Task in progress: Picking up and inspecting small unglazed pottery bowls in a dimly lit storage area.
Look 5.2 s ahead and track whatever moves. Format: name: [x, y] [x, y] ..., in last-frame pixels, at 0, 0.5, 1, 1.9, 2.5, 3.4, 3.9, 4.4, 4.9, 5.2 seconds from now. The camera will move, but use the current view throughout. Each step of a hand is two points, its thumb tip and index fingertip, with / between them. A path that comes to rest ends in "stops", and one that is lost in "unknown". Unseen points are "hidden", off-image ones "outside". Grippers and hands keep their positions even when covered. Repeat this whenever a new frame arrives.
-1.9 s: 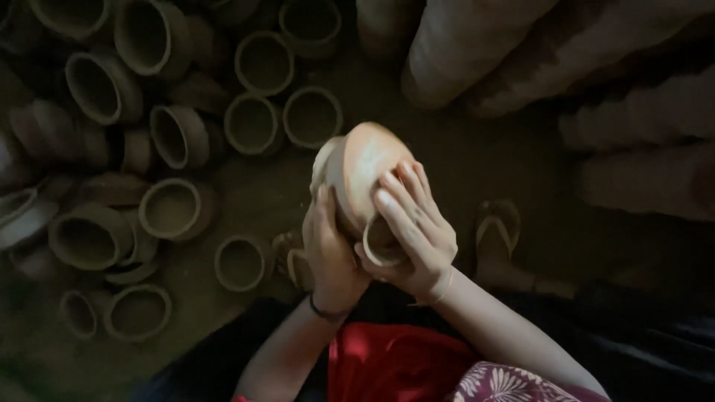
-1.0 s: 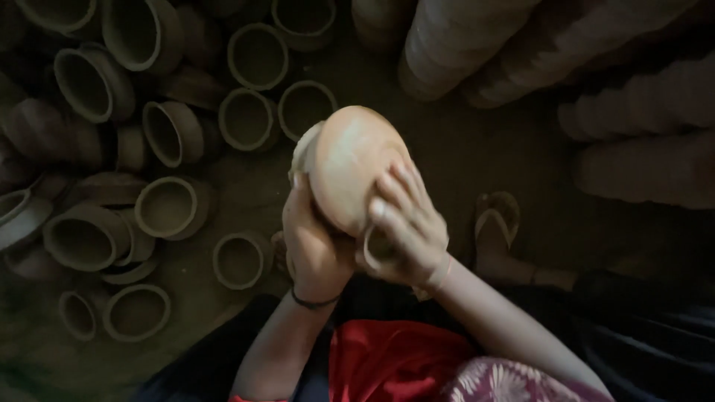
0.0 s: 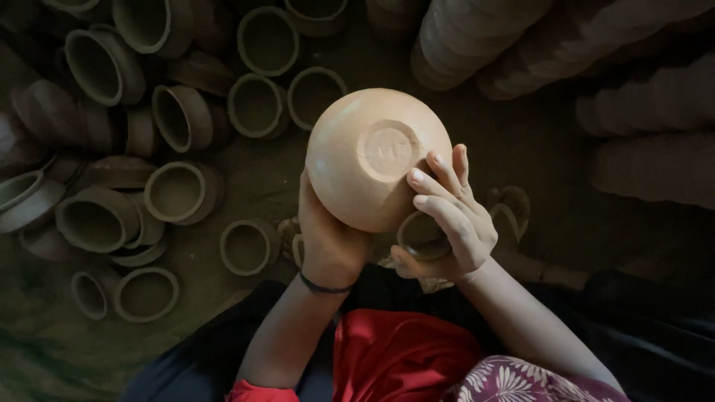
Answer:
unglazed clay bowl: [378, 160] [384, 175] [390, 187] [367, 178] [375, 178] [389, 186] [423, 212] stops
small ring-shaped scraping tool: [425, 234] [454, 245] [479, 221] [405, 232] [398, 221] [400, 245] [442, 141] [487, 156] [432, 270] [431, 268]
left hand: [314, 167]/[342, 143] [400, 233]/[329, 162] [390, 234]/[330, 180] [333, 166]/[366, 149] [351, 184]/[394, 164] [338, 169]/[396, 155] [412, 247]/[425, 240] [388, 233]/[390, 255] [385, 236]/[405, 278] [395, 237]/[407, 287]
right hand: [391, 246]/[423, 196] [422, 263]/[455, 196] [445, 232]/[482, 172] [374, 234]/[396, 195] [365, 222]/[388, 182] [377, 262]/[382, 195] [470, 126]/[432, 135] [472, 167]/[473, 127] [395, 289]/[417, 222] [400, 283]/[408, 222]

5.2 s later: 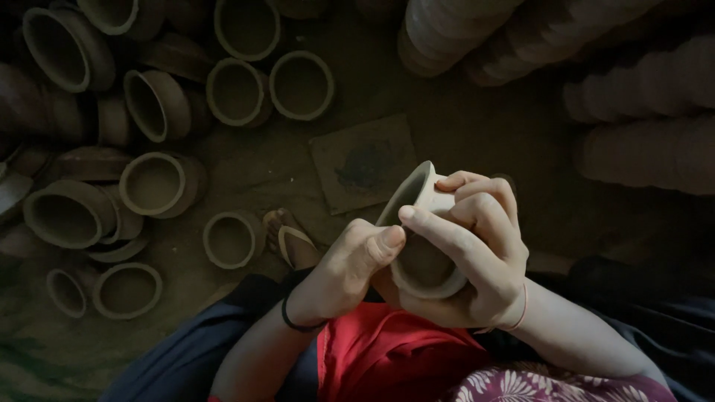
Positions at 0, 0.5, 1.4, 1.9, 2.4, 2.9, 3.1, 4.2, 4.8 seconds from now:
unglazed clay bowl: [425, 207] [423, 202] [431, 202] [431, 203] [427, 224] [387, 189] [406, 218] [396, 196] [429, 217]
small ring-shaped scraping tool: [430, 261] [417, 265] [428, 260] [429, 262] [455, 130] [379, 254] [423, 160] [392, 254] [410, 238]
left hand: [392, 231]/[403, 281] [371, 221]/[431, 238] [382, 230]/[420, 229] [387, 234]/[416, 259] [399, 291]/[395, 277] [323, 166]/[401, 160] [345, 206]/[422, 190] [340, 192]/[420, 177] [429, 268]/[408, 266]
right hand: [398, 277]/[407, 214] [381, 276]/[393, 218] [397, 271]/[398, 214] [391, 265]/[400, 213] [459, 145]/[440, 114] [369, 247]/[372, 210] [405, 184]/[401, 146] [386, 241]/[394, 194] [447, 150]/[417, 149]

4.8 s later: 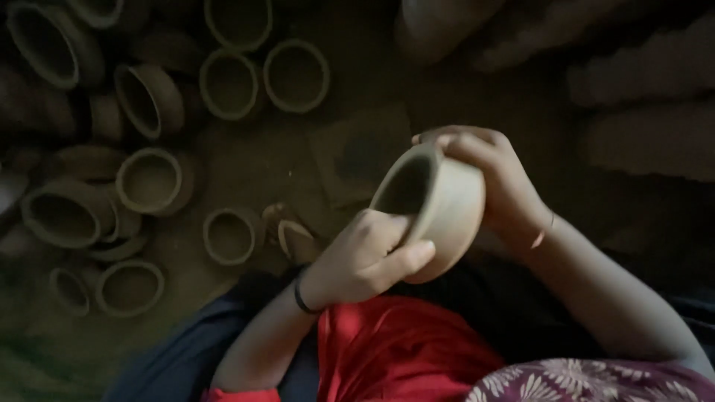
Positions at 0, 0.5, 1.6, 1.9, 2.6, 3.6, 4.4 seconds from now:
unglazed clay bowl: [429, 210] [404, 201] [417, 196] [417, 197] [427, 194] [407, 185] [397, 197]
small ring-shaped scraping tool: [410, 231] [426, 217] [423, 251] [423, 246] [424, 266] [398, 248] [444, 191]
left hand: [430, 260]/[409, 259] [347, 201]/[424, 193] [363, 208]/[439, 199] [391, 215]/[447, 212] [362, 209]/[432, 228] [347, 182]/[425, 176] [384, 245]/[432, 205]
right hand: [446, 142]/[417, 142] [408, 219]/[412, 158] [398, 285]/[405, 201] [394, 256]/[399, 201] [413, 267]/[408, 257] [391, 228]/[390, 197] [412, 199]/[411, 152]

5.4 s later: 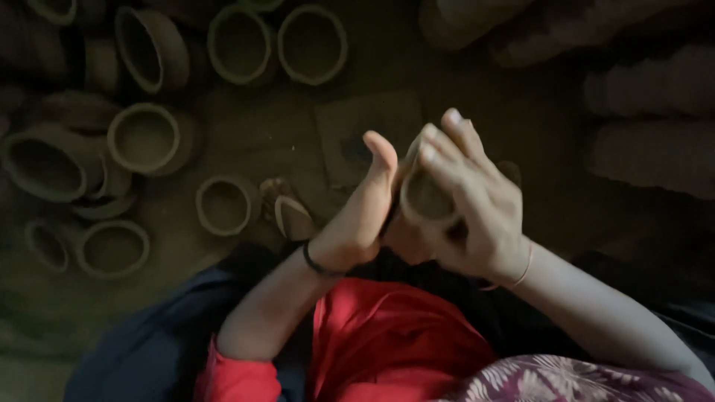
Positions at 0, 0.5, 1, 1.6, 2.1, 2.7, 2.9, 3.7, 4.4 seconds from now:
unglazed clay bowl: [416, 195] [431, 187] [439, 174] [431, 171] [360, 148] [379, 150] [377, 154] [373, 147] [382, 164]
small ring-shaped scraping tool: [432, 195] [432, 231] [433, 246] [472, 166] [426, 100] [375, 113] [382, 115] [408, 125] [382, 122]
left hand: [364, 140]/[453, 150] [402, 164]/[466, 161] [386, 165]/[446, 180] [437, 209]/[425, 212] [392, 170]/[388, 165] [396, 178]/[397, 174] [396, 182]/[400, 179] [385, 174]/[378, 162] [411, 184]/[409, 173]
right hand: [413, 214]/[425, 154] [395, 239]/[410, 190] [427, 239]/[421, 224] [446, 167]/[460, 124] [444, 86]/[424, 92] [372, 99]/[364, 106] [340, 152]/[338, 151] [420, 119]/[409, 118] [384, 116]/[372, 125]

